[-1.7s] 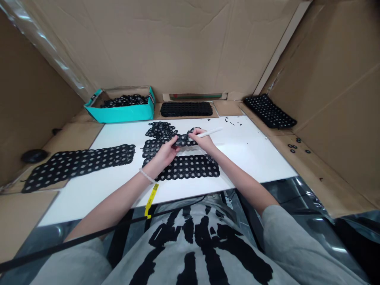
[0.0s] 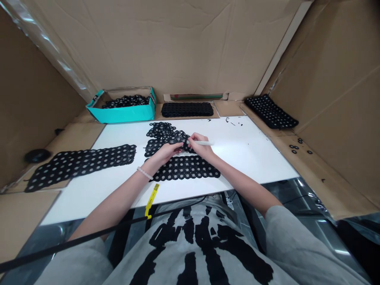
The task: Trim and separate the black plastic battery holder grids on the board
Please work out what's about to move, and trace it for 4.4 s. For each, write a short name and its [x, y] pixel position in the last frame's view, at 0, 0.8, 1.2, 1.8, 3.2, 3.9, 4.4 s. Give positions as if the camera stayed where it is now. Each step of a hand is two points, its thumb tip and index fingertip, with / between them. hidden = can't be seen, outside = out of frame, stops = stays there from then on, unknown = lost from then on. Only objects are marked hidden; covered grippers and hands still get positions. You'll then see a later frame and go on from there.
left hand: [185, 144]/[182, 145] [184, 144]/[179, 151] [185, 146]/[179, 152] [183, 140]/[179, 145] [183, 146]/[176, 150] [183, 144]/[176, 149] [182, 140]/[175, 145]

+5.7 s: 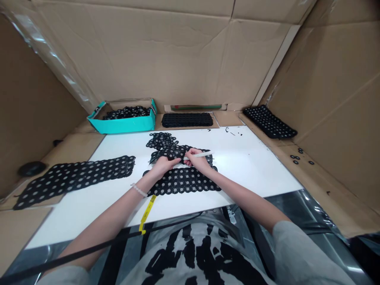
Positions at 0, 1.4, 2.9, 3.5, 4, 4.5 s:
slim silver trimming tool: [200, 154] [198, 153] [198, 156] [192, 159] [198, 147] [192, 150]
left hand: [182, 160]/[173, 164] [179, 156]/[170, 164] [179, 161]/[170, 163] [178, 160]/[168, 163] [175, 155]/[169, 160] [175, 155]/[168, 161]

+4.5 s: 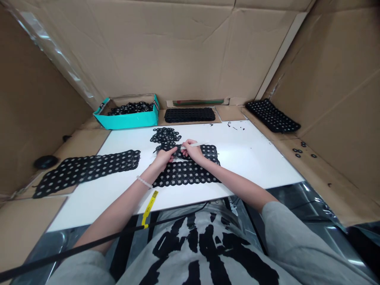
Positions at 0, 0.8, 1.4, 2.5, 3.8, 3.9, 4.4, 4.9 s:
black plastic ring grid strip: [180, 150] [178, 150] [192, 150] [204, 150] [203, 151] [203, 150] [203, 149] [207, 149]
left hand: [178, 148]/[172, 155] [176, 154]/[167, 154] [175, 154]/[165, 154] [181, 151]/[172, 154] [179, 159]/[174, 153] [180, 159]/[175, 154] [180, 156]/[169, 157] [180, 152]/[173, 153]
right hand: [183, 144]/[183, 148] [181, 148]/[183, 152] [178, 150]/[179, 154] [184, 146]/[185, 149] [181, 150]/[183, 154] [182, 150]/[183, 154] [183, 150]/[184, 154] [186, 146]/[187, 149]

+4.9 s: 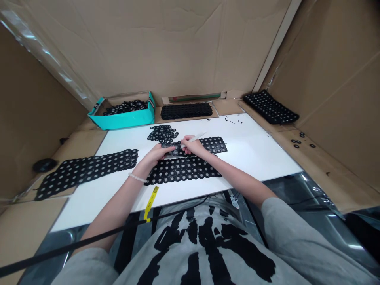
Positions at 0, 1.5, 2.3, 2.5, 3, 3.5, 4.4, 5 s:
slim silver trimming tool: [194, 139] [192, 142] [190, 144] [192, 140] [191, 142] stops
right hand: [182, 142]/[184, 146] [181, 145]/[182, 149] [179, 148]/[181, 152] [182, 147]/[184, 150] [179, 142]/[181, 147] [178, 144]/[180, 149] [178, 149]/[181, 153] [178, 144]/[180, 148]

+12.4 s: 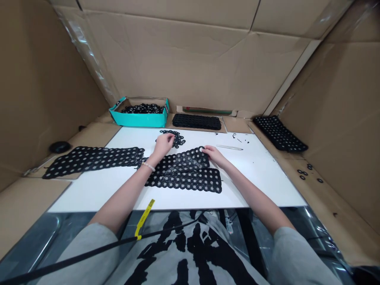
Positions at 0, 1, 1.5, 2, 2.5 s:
small black plastic ring: [173, 139] [192, 150] [191, 153] hidden hidden
left hand: [175, 139]/[177, 139] [187, 147]/[188, 148] [193, 156]/[192, 153] [195, 156]/[195, 156] [181, 143]/[182, 139]
right hand: [200, 150]/[204, 152] [196, 153]/[198, 156] [195, 152]/[196, 155] [194, 157]/[198, 158] [195, 157]/[198, 158]

